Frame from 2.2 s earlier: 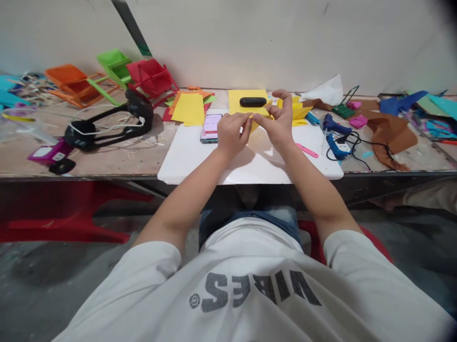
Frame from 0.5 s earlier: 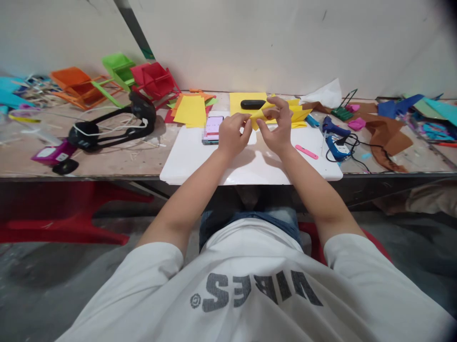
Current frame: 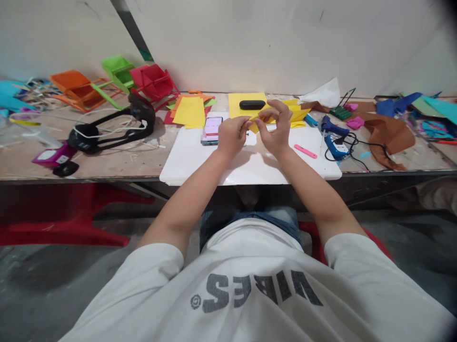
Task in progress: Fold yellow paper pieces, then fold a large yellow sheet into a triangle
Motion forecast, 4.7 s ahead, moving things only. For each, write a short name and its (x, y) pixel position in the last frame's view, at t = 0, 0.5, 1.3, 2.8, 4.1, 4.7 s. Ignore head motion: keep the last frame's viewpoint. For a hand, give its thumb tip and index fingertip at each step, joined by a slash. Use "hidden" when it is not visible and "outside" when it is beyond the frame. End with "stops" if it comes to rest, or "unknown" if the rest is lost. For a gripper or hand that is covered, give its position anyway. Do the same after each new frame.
left hand: (250, 120)/(251, 122) (245, 117)/(247, 122) (246, 108)/(245, 118) (250, 113)/(246, 121) (247, 105)/(242, 117) (251, 114)/(243, 115)
right hand: (252, 120)/(259, 104) (259, 116)/(264, 98) (257, 116)/(260, 113) (257, 115)/(257, 120) (244, 126)/(254, 128) (246, 122)/(252, 119)

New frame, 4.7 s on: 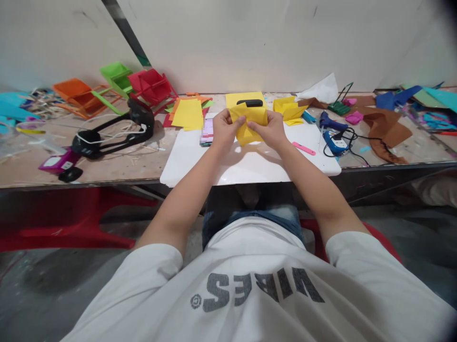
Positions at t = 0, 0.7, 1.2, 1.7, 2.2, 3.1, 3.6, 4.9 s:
left hand: (246, 113)/(240, 114) (236, 107)/(236, 115) (240, 112)/(239, 116) (251, 122)/(246, 120) (232, 104)/(230, 113) (243, 118)/(239, 123) (247, 117)/(236, 112) (232, 112)/(227, 110)
right hand: (242, 121)/(248, 118) (243, 124)/(249, 119) (243, 127)/(247, 124) (244, 127)/(249, 126) (247, 131)/(249, 129) (243, 124)/(245, 124) (262, 127)/(265, 117) (266, 110)/(269, 110)

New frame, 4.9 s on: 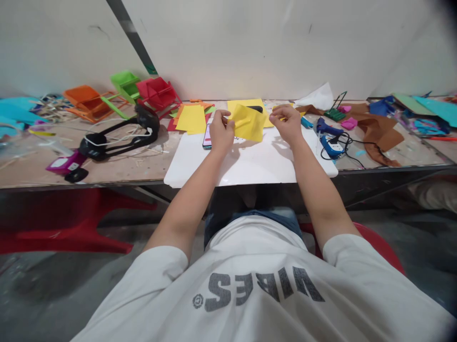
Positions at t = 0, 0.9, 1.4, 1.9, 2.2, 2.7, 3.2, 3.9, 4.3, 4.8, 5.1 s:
creased yellow origami paper: (248, 123) (256, 126) (253, 124) (256, 131) (254, 132) (255, 128) (255, 130) (254, 128) (253, 121) (253, 165) (253, 165)
left hand: (234, 118)/(229, 116) (245, 126)/(245, 128) (242, 124)/(241, 123) (249, 129)/(249, 127) (249, 128)/(246, 127) (248, 126)/(242, 123) (246, 126)/(243, 123) (248, 126)/(244, 126) (240, 116)/(230, 117) (229, 165)/(231, 159) (245, 177)/(251, 177)
right hand: (265, 115)/(269, 115) (255, 131)/(256, 121) (253, 127)/(257, 122) (247, 130)/(253, 131) (252, 127)/(255, 130) (265, 118)/(263, 122) (258, 128)/(254, 120) (253, 132)/(259, 124) (265, 121)/(273, 121) (264, 161)/(268, 141) (261, 161)/(266, 142)

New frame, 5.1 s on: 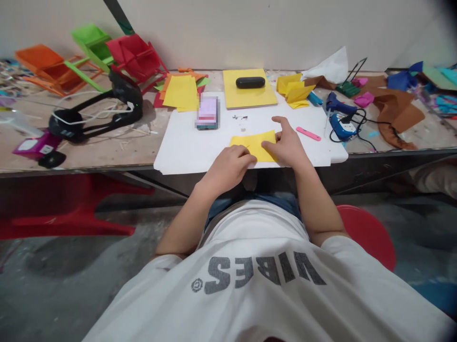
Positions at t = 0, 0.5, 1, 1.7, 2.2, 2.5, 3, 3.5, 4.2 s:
left hand: (245, 161)/(252, 161) (253, 175)/(258, 165) (249, 173)/(258, 164) stops
right hand: (263, 143)/(269, 121) (263, 160)/(265, 135) (261, 154)/(266, 140) (266, 162)/(259, 141) (264, 159)/(258, 133) (261, 157)/(254, 137) (265, 162)/(255, 137) (264, 162)/(258, 136) (255, 158)/(251, 147)

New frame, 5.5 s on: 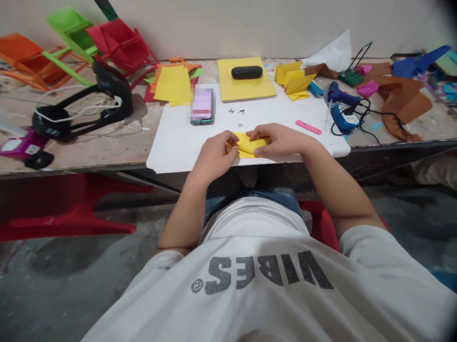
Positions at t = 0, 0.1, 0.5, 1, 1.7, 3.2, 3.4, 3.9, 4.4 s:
creased yellow origami paper: (247, 144) (247, 145) (250, 144) (251, 145) (250, 143) (250, 146) (249, 145) (257, 127) (258, 133)
left hand: (234, 150)/(238, 146) (236, 149)/(239, 147) (239, 145)/(240, 149) (241, 144)/(238, 149) (247, 149)/(238, 148) (231, 142)/(231, 144) (232, 141)/(223, 129) (237, 132)/(219, 112) (248, 133)/(232, 97)
right hand: (255, 155)/(249, 143) (255, 155)/(252, 145) (256, 156)/(265, 151) (257, 158)/(263, 152) (254, 151)/(257, 151) (253, 152)/(261, 153) (254, 153)/(261, 151) (263, 145)/(283, 132) (271, 138)/(269, 138)

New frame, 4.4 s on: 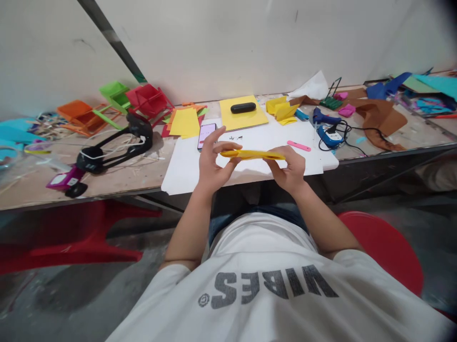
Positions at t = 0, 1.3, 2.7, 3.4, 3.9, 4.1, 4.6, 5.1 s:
left hand: (243, 156)/(230, 130) (252, 174)/(258, 170) (255, 173)/(254, 174) (247, 169)/(253, 158) (248, 167)/(248, 153) (246, 164)/(245, 152) (243, 166)/(239, 160) (245, 168)/(243, 174)
right hand: (263, 158)/(263, 158) (270, 168)/(264, 168) (267, 165)/(266, 165) (266, 165)/(266, 167) (266, 165)/(266, 165) (266, 166)/(266, 166) stops

